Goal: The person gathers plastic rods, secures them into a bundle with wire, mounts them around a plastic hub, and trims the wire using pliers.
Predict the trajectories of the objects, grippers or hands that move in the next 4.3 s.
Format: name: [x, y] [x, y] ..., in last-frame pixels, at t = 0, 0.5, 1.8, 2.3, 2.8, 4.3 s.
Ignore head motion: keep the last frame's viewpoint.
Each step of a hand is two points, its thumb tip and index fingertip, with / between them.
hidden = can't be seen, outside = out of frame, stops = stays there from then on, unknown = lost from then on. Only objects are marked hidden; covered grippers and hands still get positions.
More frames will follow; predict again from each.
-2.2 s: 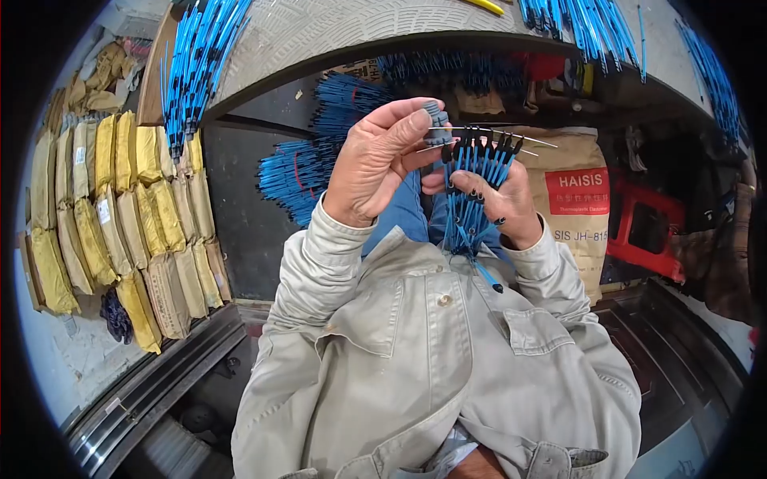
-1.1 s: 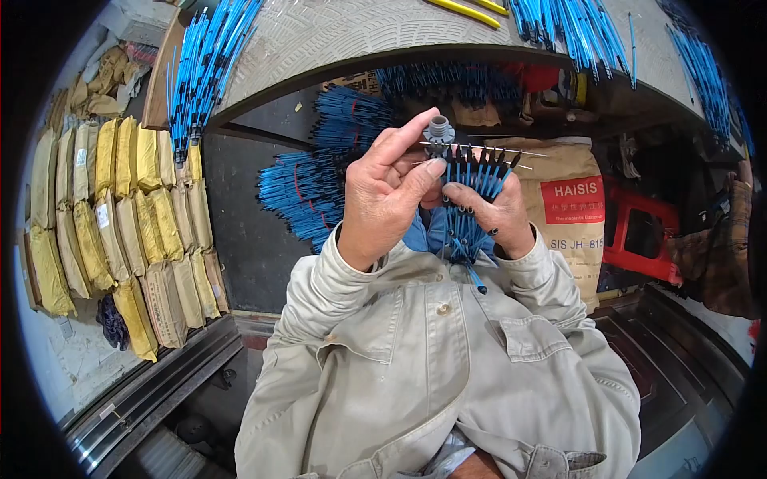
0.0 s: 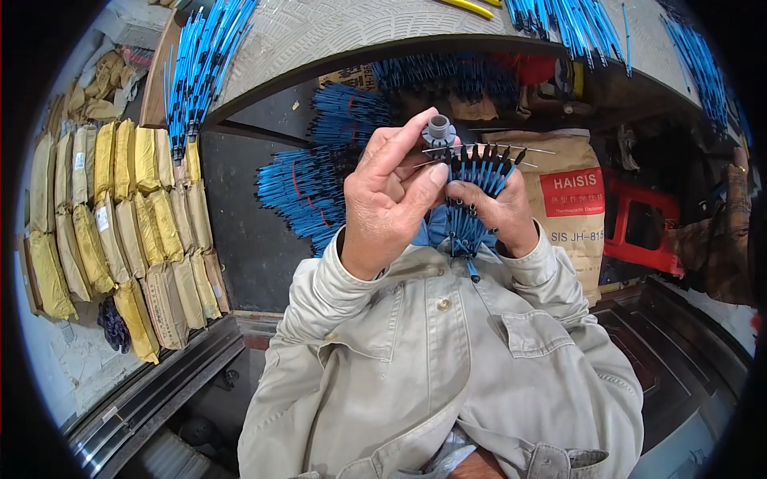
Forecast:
gray slotted plastic hub: [439, 133] [427, 139] [422, 150] [435, 168] [439, 179] [441, 232]
bundle of blue rods with black tips: [470, 204] [465, 212] [466, 212] [478, 227] [482, 233] [482, 265]
thin metal wire: [489, 146] [492, 154] [479, 144] [481, 154] [487, 162] [489, 204]
left hand: [445, 169]/[432, 113] [442, 169]/[423, 120] [427, 170]/[416, 129] [425, 188]/[438, 145] [433, 205]/[434, 156] [431, 253]/[445, 211]
right hand: [449, 186]/[446, 172] [446, 192]/[438, 176] [445, 184]/[447, 156] [461, 192]/[454, 163] [466, 211]/[462, 177] [479, 255]/[467, 222]

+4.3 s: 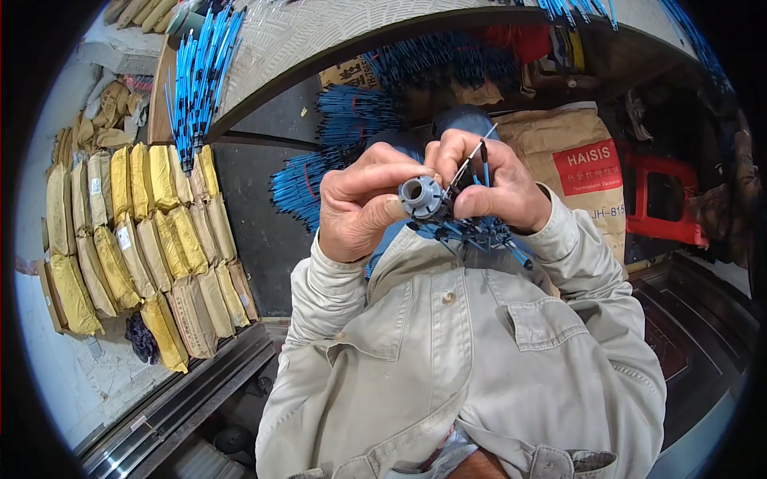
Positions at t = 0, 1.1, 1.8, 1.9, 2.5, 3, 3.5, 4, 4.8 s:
gray slotted plastic hub: [421, 196] [447, 150] [413, 142] [411, 140] [408, 134] [403, 142] [398, 122] [388, 119] [377, 119]
bundle of blue rods with black tips: [470, 228] [490, 213] [467, 194] [466, 192] [462, 184] [456, 191] [454, 178] [453, 174] [430, 156]
thin metal wire: [467, 162] [505, 164] [455, 145] [452, 142] [450, 132] [445, 133] [439, 109] [430, 107] [417, 105]
left hand: [410, 219]/[423, 176] [464, 195]/[442, 131] [423, 161]/[410, 125] [422, 159]/[408, 120] [419, 154]/[405, 117] [423, 160]/[409, 125] [413, 133]/[401, 106] [404, 128]/[390, 104] [392, 126]/[380, 106]
right hand: [461, 215]/[451, 186] [452, 184]/[477, 167] [444, 171]/[452, 155] [441, 170]/[448, 153] [439, 169]/[434, 136] [430, 182]/[433, 124] [459, 222]/[468, 142] [464, 203]/[475, 136] [440, 201]/[441, 129]

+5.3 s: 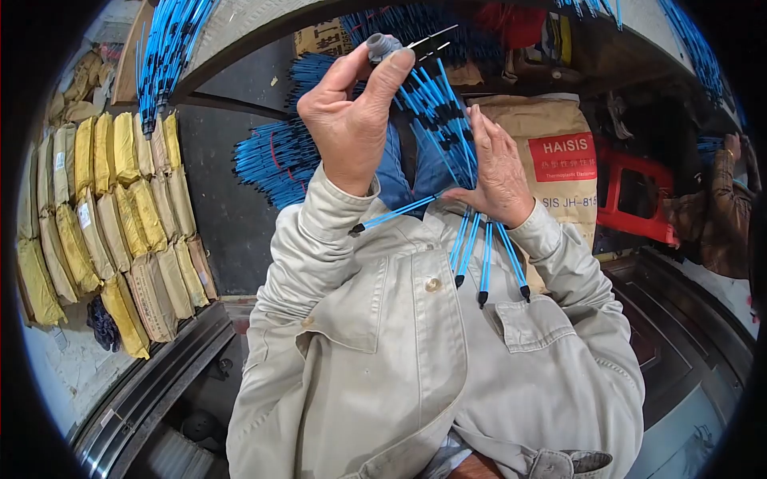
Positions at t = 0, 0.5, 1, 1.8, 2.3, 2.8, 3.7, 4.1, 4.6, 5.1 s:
gray slotted plastic hub: [385, 49] [370, 74] [368, 97] [378, 108] [401, 126] [442, 163] [464, 154] [288, 185] [312, 201] [313, 206]
bundle of blue rods with black tips: [446, 126] [428, 128] [421, 135] [424, 136] [444, 147] [461, 172] [475, 172] [304, 192] [327, 193] [328, 189]
thin metal wire: [429, 38] [423, 67] [406, 87] [403, 83] [422, 94] [469, 141] [494, 150] [330, 158] [335, 178] [332, 191]
left hand: [403, 63]/[390, 46] [392, 85]/[378, 60] [384, 112]/[374, 77] [391, 120]/[387, 85] [430, 138]/[416, 101] [484, 154]/[460, 133] [506, 157]/[495, 133] [323, 160]/[295, 147] [350, 190]/[319, 163] [354, 200]/[315, 164]
right hand: [449, 198]/[477, 109] [431, 128]/[430, 85] [429, 127]/[424, 103] [420, 131]/[420, 109] [446, 150]/[454, 136] [479, 178]/[478, 164] [494, 179]/[493, 163] [356, 168]/[341, 160] [343, 175]/[340, 149] [338, 189]/[332, 169]

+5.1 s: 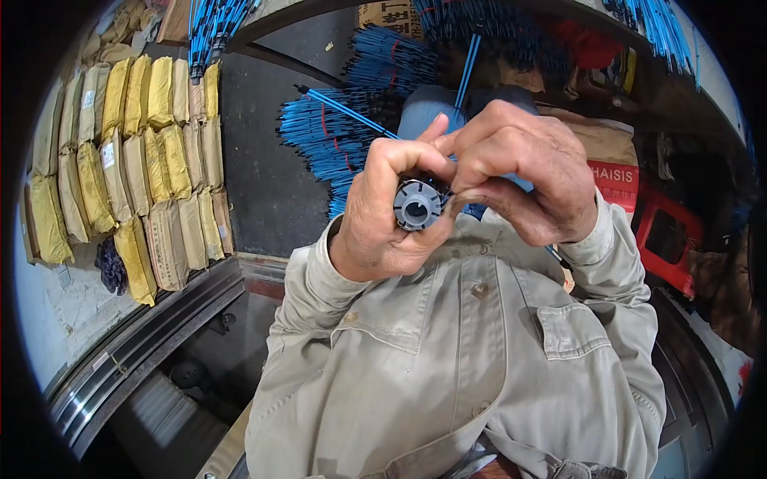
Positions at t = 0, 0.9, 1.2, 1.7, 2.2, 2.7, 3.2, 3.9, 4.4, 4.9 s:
gray slotted plastic hub: [417, 206] [404, 210] [406, 209] [405, 180] [402, 154] [396, 144] [401, 160] [400, 160] [403, 155] [393, 145]
bundle of blue rods with black tips: [437, 192] [436, 187] [435, 185] [423, 174] [410, 171] [409, 163] [422, 170] [411, 172] [407, 166] [404, 157]
thin metal wire: [448, 198] [441, 198] [443, 195] [438, 170] [432, 147] [430, 128] [436, 153] [427, 149] [428, 149] [425, 142]
yellow-handled pliers: hidden hidden hidden outside outside [514, 19] [532, 100] [505, 134] [510, 144] [482, 151]
left hand: [458, 208]/[433, 162] [452, 205]/[425, 107] [449, 206]/[450, 132] [450, 181]/[439, 158] [441, 158]/[424, 135] [437, 149]/[418, 121] [445, 167]/[429, 137] [436, 164]/[415, 116] [437, 163]/[418, 115] [436, 152]/[408, 123]
right hand: [459, 198]/[465, 179] [447, 176]/[448, 161] [445, 176]/[442, 163] [487, 130]/[478, 115] outside [491, 91]/[476, 83] [483, 180]/[469, 141] [562, 111]/[520, 63] [587, 153]/[564, 114] [517, 149]/[504, 117]

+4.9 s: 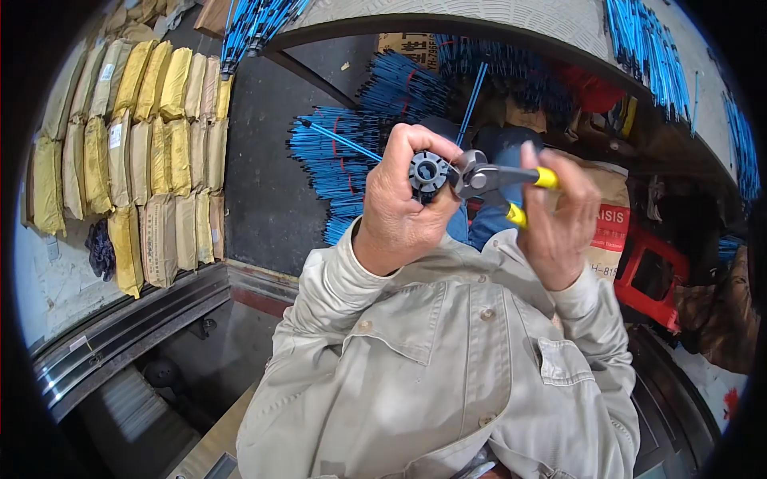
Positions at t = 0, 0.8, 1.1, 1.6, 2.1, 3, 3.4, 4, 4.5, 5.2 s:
gray slotted plastic hub: [428, 172] [430, 154] [448, 179] [481, 245] [468, 272] [459, 232] [457, 218] [440, 234] [437, 247] [367, 232]
bundle of blue rods with black tips: [436, 184] [428, 170] [422, 181] [444, 223] [434, 229] [428, 202] [441, 195] [461, 209] [464, 226] [411, 224]
thin metal wire: [454, 174] [456, 149] [477, 175] [507, 241] [497, 271] [482, 229] [479, 218] [465, 238] [462, 251] [394, 229]
yellow-handled pliers: [506, 187] [514, 142] [522, 171] [542, 254] [535, 276] [540, 239] [530, 235] [531, 262] [535, 272] [421, 159]
left hand: [462, 184]/[446, 154] [453, 169]/[440, 135] [463, 189]/[451, 136] [487, 272]/[496, 200] [454, 307]/[470, 232] [452, 284]/[430, 215] [466, 270]/[483, 194] [456, 301]/[483, 205] [452, 328]/[494, 227] [409, 282]/[402, 190]
right hand: [530, 187]/[523, 159] [533, 112]/[526, 102] [549, 168]/[538, 149] [581, 266]/[577, 274] [566, 305]/[568, 296] [582, 254]/[579, 259] [574, 257]/[568, 264] [563, 301]/[560, 302] [559, 306]/[557, 307] [418, 218]/[416, 193]

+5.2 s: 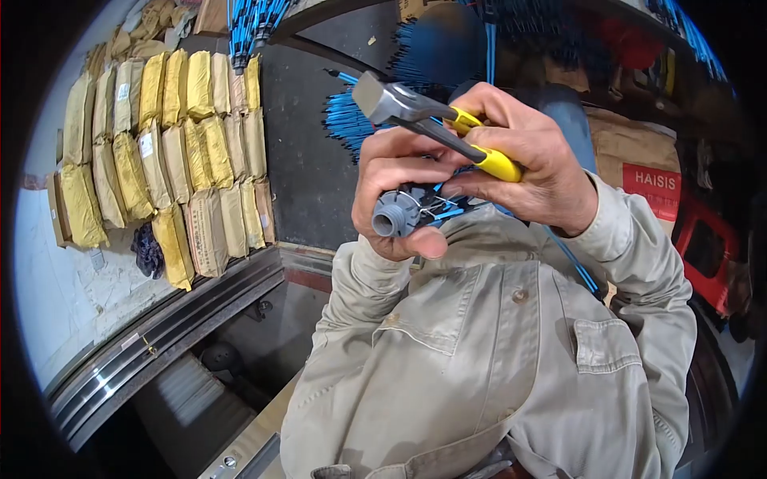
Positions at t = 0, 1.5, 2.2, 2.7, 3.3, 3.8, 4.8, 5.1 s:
gray slotted plastic hub: [395, 214] [454, 231] [461, 219] [466, 199] [472, 203] [486, 223] [470, 215] [459, 197]
bundle of blue rods with black tips: [446, 201] [480, 209] [491, 205] [478, 186] [490, 190] [497, 197] [505, 188] [495, 169]
thin metal wire: [427, 210] [485, 228] [491, 215] [496, 190] [502, 200] [518, 222] [497, 222] [490, 200]
yellow-handled pliers: [443, 127] [492, 125] [511, 119] [572, 169] [580, 180] [584, 215] [585, 241] [572, 227]
left hand: [446, 269]/[432, 164] [494, 295]/[494, 202] [504, 278]/[499, 197] [516, 254]/[490, 177] [527, 253]/[493, 176] [527, 274]/[514, 188] [508, 279]/[534, 183] [509, 266]/[530, 176]
right hand: [455, 194]/[449, 165] [488, 219]/[487, 183] [489, 210]/[516, 175] [590, 163]/[562, 120] [598, 174]/[569, 136] [611, 251]/[626, 207] [620, 304]/[607, 219] [626, 283]/[612, 212]

